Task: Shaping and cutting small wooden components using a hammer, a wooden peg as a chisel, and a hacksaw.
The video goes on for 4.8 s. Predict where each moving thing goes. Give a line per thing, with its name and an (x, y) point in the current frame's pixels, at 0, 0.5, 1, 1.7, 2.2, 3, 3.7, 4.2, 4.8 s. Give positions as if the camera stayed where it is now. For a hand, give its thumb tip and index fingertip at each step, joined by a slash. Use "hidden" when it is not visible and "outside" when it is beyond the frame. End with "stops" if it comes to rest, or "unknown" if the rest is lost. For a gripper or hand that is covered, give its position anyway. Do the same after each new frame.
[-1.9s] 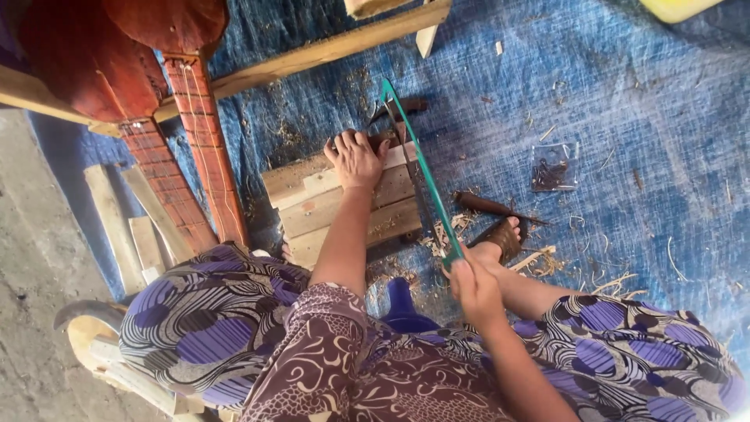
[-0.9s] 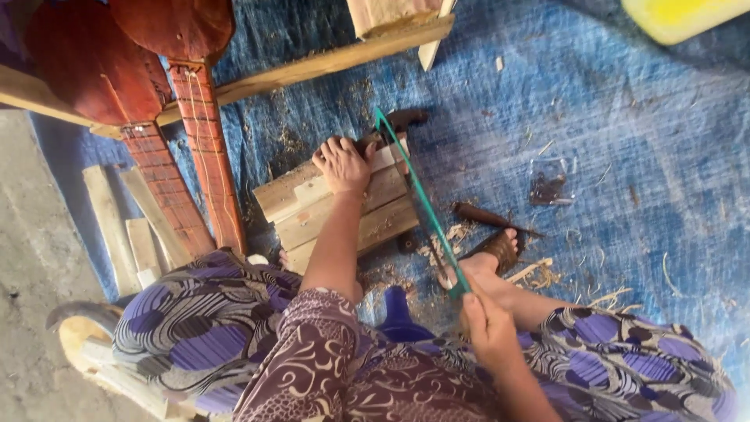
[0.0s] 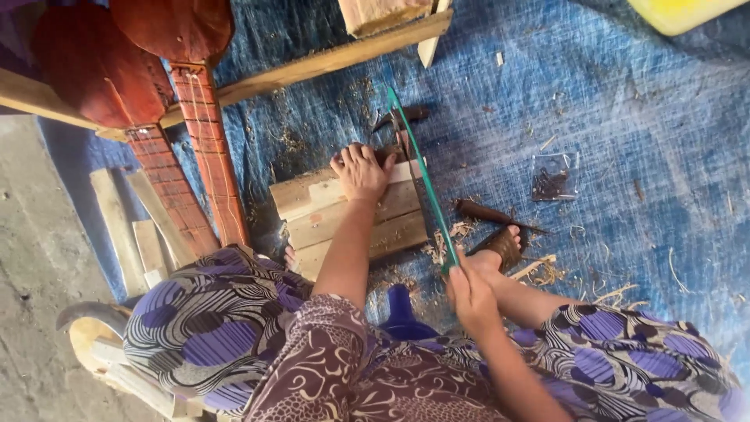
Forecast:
green hacksaw: (425, 184) (430, 188) (428, 197) (424, 195) (424, 191) (442, 166) (461, 258) (504, 252) (498, 241)
flat pale wood strip: (363, 183) (366, 180) (367, 181) (366, 178) (365, 179) (363, 183) (359, 180) (349, 180) (342, 179)
thin wooden stick: hidden hidden hidden hidden hidden (407, 182) (407, 171) (396, 172) (389, 170)
left hand: (395, 158)/(368, 156) (397, 156)/(371, 154) (395, 157)/(370, 157) (396, 155)/(368, 155) (396, 154)/(370, 155) (394, 155)/(371, 148) (396, 176)/(382, 161) (414, 235)/(429, 217) (373, 175)/(361, 154)
right hand: (455, 270)/(453, 249) (463, 280)/(460, 256) (462, 290)/(452, 276) (452, 290)/(452, 262) (448, 279)/(451, 252) (463, 259)/(456, 235) (500, 355)/(492, 323) (540, 339)/(519, 335) (532, 322)/(514, 335)

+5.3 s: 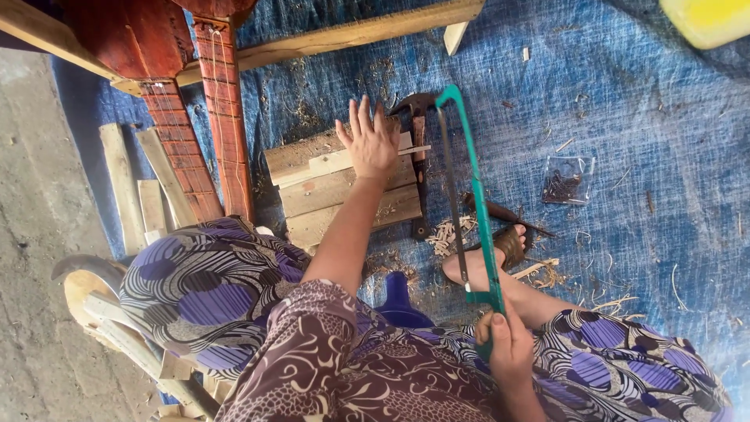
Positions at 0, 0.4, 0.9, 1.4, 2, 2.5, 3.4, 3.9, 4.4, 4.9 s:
green hacksaw: (475, 205) (443, 196) (438, 195) (424, 159) (429, 170) (437, 200) (438, 202) (424, 163) (418, 152) (437, 202)
left hand: (397, 123)/(377, 103) (393, 129)/(379, 117) stops
right hand: (496, 318)/(495, 287) (472, 307)/(468, 278) (463, 308)/(461, 276) (448, 248)/(447, 223) (458, 268)/(459, 242) (471, 308)/(467, 278) (475, 310)/(471, 280) (450, 257)/(448, 232) (442, 243)/(442, 218) (473, 312)/(467, 282)

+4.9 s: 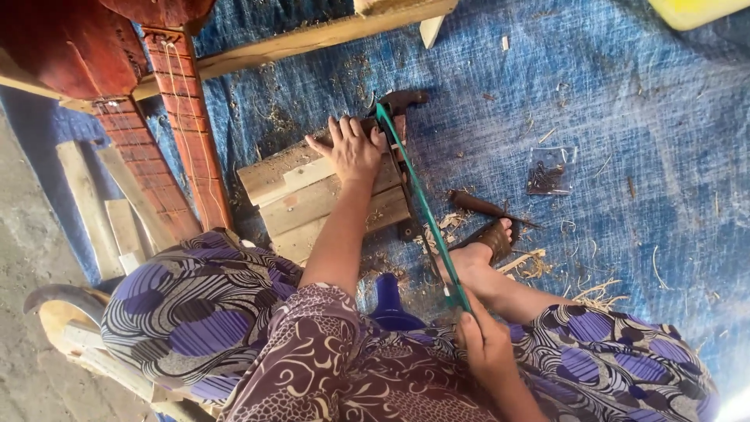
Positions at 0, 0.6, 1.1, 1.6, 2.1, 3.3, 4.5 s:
green hacksaw: (422, 207) (447, 193) (461, 211) (467, 214) (438, 203) (423, 214) (424, 209)
flat pale wood strip: (334, 165) (339, 170) (345, 164) (349, 161) (355, 160) (358, 164) (355, 153)
left hand: (372, 128)/(354, 123) (372, 138)/(360, 129) (366, 166)/(364, 146) (372, 157)/(369, 149) (386, 156)/(381, 143) (387, 163)/(388, 145) (378, 129)/(365, 119)
right hand: (465, 319)/(458, 288) (483, 320)/(474, 290) (481, 306)/(476, 284) (482, 308)/(477, 290) (465, 321)/(469, 291) (445, 324)/(452, 292) (451, 321)/(452, 288)

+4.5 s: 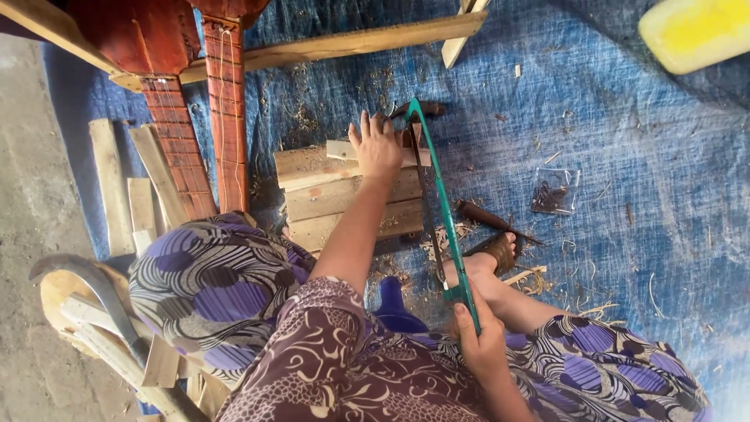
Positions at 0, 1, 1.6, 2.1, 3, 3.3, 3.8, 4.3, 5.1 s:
green hacksaw: (441, 202) (442, 204) (445, 203) (445, 208) (439, 208) (438, 204) (441, 206) (434, 198) (425, 149)
left hand: (399, 130)/(388, 121) (394, 134)/(382, 132) (393, 150)/(390, 147) (396, 153)/(392, 149) (401, 162)/(400, 145) (405, 155)/(398, 131) (400, 134)/(390, 139) stops
right hand: (460, 310)/(462, 279) (463, 314)/(464, 284) (464, 323)/(467, 290) (458, 317)/(464, 285) (455, 315)/(460, 287) (453, 313)/(458, 283) (468, 318)/(464, 285) (457, 307)/(457, 274) (437, 235)/(439, 213)

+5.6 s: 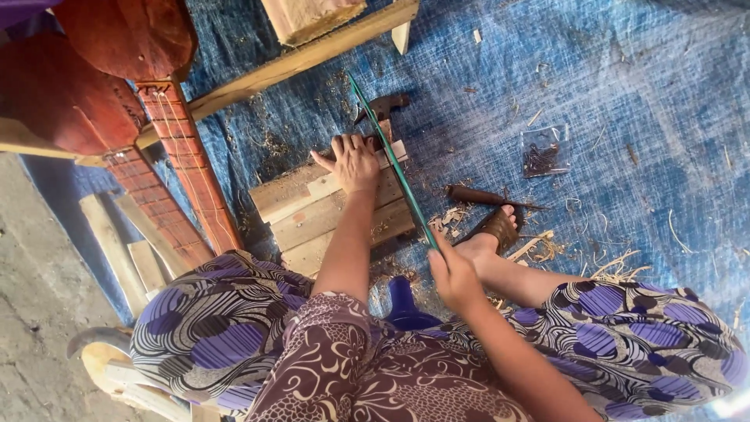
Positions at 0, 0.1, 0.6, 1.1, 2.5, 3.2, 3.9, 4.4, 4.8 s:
green hacksaw: (393, 162) (386, 154) (385, 150) (398, 171) (392, 157) (400, 192) (392, 171) (400, 186) (380, 149)
right hand: (429, 257)/(428, 230) (418, 237)/(414, 214) (422, 234)/(418, 210) (433, 265)/(433, 236) (426, 243)/(424, 221) (436, 281)/(434, 253) (427, 257)/(427, 231) (439, 278)/(435, 250) (417, 233)/(416, 211)

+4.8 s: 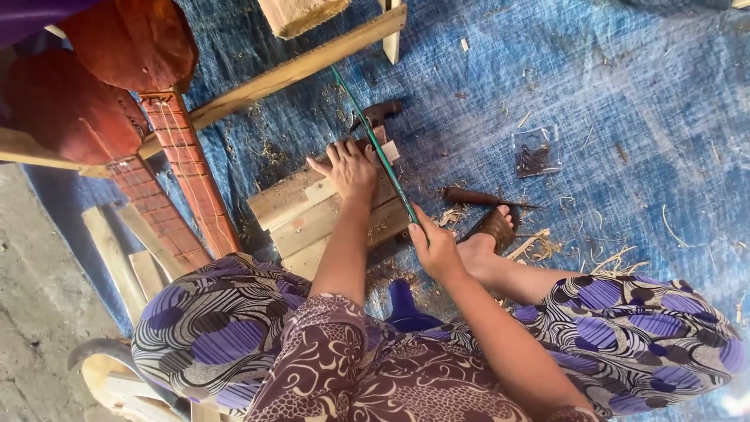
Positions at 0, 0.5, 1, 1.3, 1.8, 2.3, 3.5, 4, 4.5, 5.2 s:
green hacksaw: (375, 147) (381, 147) (404, 188) (403, 190) (402, 197) (401, 198) (390, 166) (390, 174) (392, 186) (478, 186)
left hand: (369, 145)/(350, 144) (369, 143)/(354, 149) (366, 142)/(354, 150) (367, 141)/(354, 148) (362, 141)/(357, 148) (358, 140)/(358, 149) (364, 135)/(359, 147) (362, 134)/(357, 147) (355, 133)/(359, 147) (368, 141)/(356, 148)
right hand: (415, 226)/(413, 205) (417, 228)/(414, 206) (452, 288)/(444, 260) (448, 288)/(442, 260) (446, 288)/(444, 259) (447, 296)/(442, 266) (425, 245)/(420, 222) (428, 264)/(425, 235) (431, 283)/(432, 251) (509, 275)/(495, 259)

